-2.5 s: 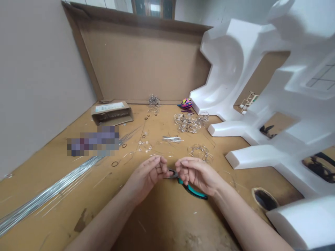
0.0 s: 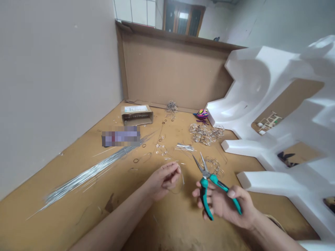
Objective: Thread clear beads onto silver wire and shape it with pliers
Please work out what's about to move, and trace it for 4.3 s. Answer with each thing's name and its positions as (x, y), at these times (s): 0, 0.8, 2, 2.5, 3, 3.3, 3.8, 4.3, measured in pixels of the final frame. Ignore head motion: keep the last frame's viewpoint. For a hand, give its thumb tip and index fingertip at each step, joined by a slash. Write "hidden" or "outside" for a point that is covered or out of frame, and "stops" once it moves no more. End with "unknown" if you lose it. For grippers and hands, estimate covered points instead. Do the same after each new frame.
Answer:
teal-handled needle-nose pliers: (209, 181) (200, 198) (196, 199) (197, 200) (212, 198) (215, 194) (211, 192) (207, 190)
left hand: (178, 165)/(179, 173) (175, 165)/(175, 172) (177, 167)/(177, 173) (178, 167)/(179, 174) (177, 163)/(178, 171) (180, 165)/(181, 173) (182, 172)/(183, 183) (183, 175)/(183, 184)
right hand: (228, 196)/(198, 186) (209, 221)/(193, 206) (203, 222)/(188, 207) (203, 221)/(190, 209) (226, 216)/(208, 202) (233, 213)/(215, 200) (225, 207)/(215, 195) (218, 201)/(215, 192)

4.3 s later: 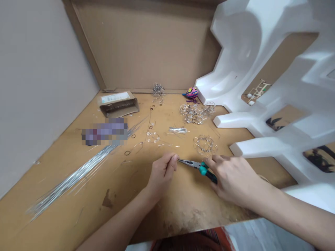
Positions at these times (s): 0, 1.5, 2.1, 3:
teal-handled needle-nose pliers: (202, 167) (204, 166) (202, 171) (213, 190)
thin curved silver wire: (178, 160) (177, 159) (175, 160) (180, 183)
left hand: (176, 158)/(178, 167) (174, 155)/(177, 160) (170, 149)/(173, 155) (180, 163)/(180, 173)
right hand: (213, 175)/(209, 167) (215, 177)/(207, 164) (214, 184)/(200, 166) (234, 203)/(223, 202)

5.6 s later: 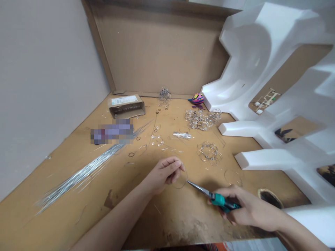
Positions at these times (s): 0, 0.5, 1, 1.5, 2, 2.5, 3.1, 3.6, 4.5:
teal-handled needle-nose pliers: (215, 198) (216, 198) (215, 196) (211, 189) (207, 181) (205, 181) (208, 173) (194, 171) (194, 172)
thin curved silver wire: (183, 180) (183, 180) (183, 176) (182, 167) (181, 164) (181, 162) (179, 163) (184, 164) (187, 162)
left hand: (181, 161)/(183, 171) (181, 162)/(183, 172) (181, 161)/(182, 170) (173, 156)/(176, 162) (179, 160)/(180, 165) (179, 157)/(182, 165) (172, 153)/(175, 160) (178, 160)/(184, 163) (186, 168)/(184, 172)
right hand: (232, 220)/(220, 216) (233, 219)/(216, 213) (230, 212)/(215, 205) (221, 208)/(206, 201) (216, 195)/(203, 176) (209, 193)/(203, 175) (213, 184)/(205, 167) (194, 167)/(189, 161) (190, 161)/(189, 163)

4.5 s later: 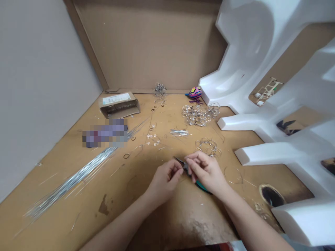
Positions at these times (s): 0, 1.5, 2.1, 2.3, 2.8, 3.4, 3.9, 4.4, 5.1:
teal-handled needle-nose pliers: (191, 174) (191, 167) (200, 174) (196, 174) (194, 174) (197, 176) (194, 177) (194, 180) (194, 180)
thin curved silver wire: (183, 163) (172, 162) (171, 151) (171, 153) (170, 152) (171, 152) (171, 155) stops
left hand: (182, 169)/(181, 173) (172, 158)/(172, 161) (168, 160)/(170, 161) (168, 161)/(171, 162) (169, 163)/(172, 163) (169, 164)/(173, 163) (170, 165)/(174, 163) stops
right hand: (187, 162)/(185, 164) (198, 180)/(190, 161) (208, 191)/(196, 179) (202, 191)/(192, 177) (200, 188)/(194, 183) (204, 195)/(195, 185) (201, 195)/(192, 181) (199, 198)/(192, 189) (198, 196)/(195, 191)

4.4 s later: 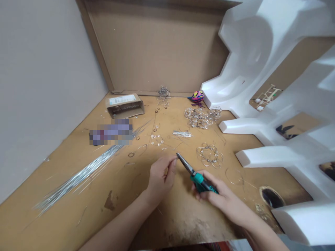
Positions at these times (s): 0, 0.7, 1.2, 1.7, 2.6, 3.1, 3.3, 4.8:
teal-handled needle-nose pliers: (197, 178) (197, 178) (203, 173) (202, 179) (203, 174) (204, 174) (209, 175) (216, 179)
thin curved silver wire: (176, 153) (177, 153) (180, 152) (181, 154) (180, 154) (180, 154) (183, 156) (186, 163)
left hand: (175, 163)/(179, 160) (175, 165)/(179, 159) (178, 164)/(182, 161) (178, 164)/(183, 162) (178, 165)/(184, 164) (177, 163)/(182, 159) (179, 165)/(185, 161) (186, 169)/(190, 172)
right hand: (203, 195)/(196, 186) (202, 193)/(199, 188) (211, 188)/(203, 181) (207, 196)/(199, 185) (209, 186)/(203, 171) (211, 187)/(201, 171) (219, 189)/(205, 173) (231, 192)/(213, 182)

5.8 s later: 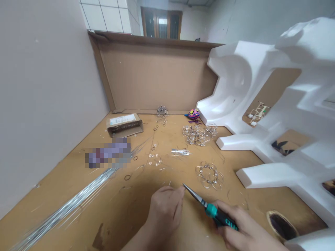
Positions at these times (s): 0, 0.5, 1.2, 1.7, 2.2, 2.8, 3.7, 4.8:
teal-handled needle-nose pliers: (210, 209) (210, 207) (207, 203) (204, 202) (198, 192) (192, 193) (203, 199) (203, 199)
thin curved silver wire: (183, 183) (181, 183) (181, 180) (180, 180) (175, 175) (173, 183) (185, 180) (184, 189)
left hand: (179, 196)/(187, 195) (180, 195)/(186, 200) (180, 191)/(184, 197) (181, 191)/(184, 195) (174, 186)/(178, 186) (170, 176)/(172, 180) (165, 170)/(165, 168) (181, 184)/(179, 186)
right hand: (224, 225)/(210, 219) (226, 227)/(208, 210) (215, 220)/(204, 214) (211, 217)/(203, 211) (204, 206)/(194, 194) (196, 191)/(190, 181) (213, 167)/(206, 168) (187, 190)/(186, 195)

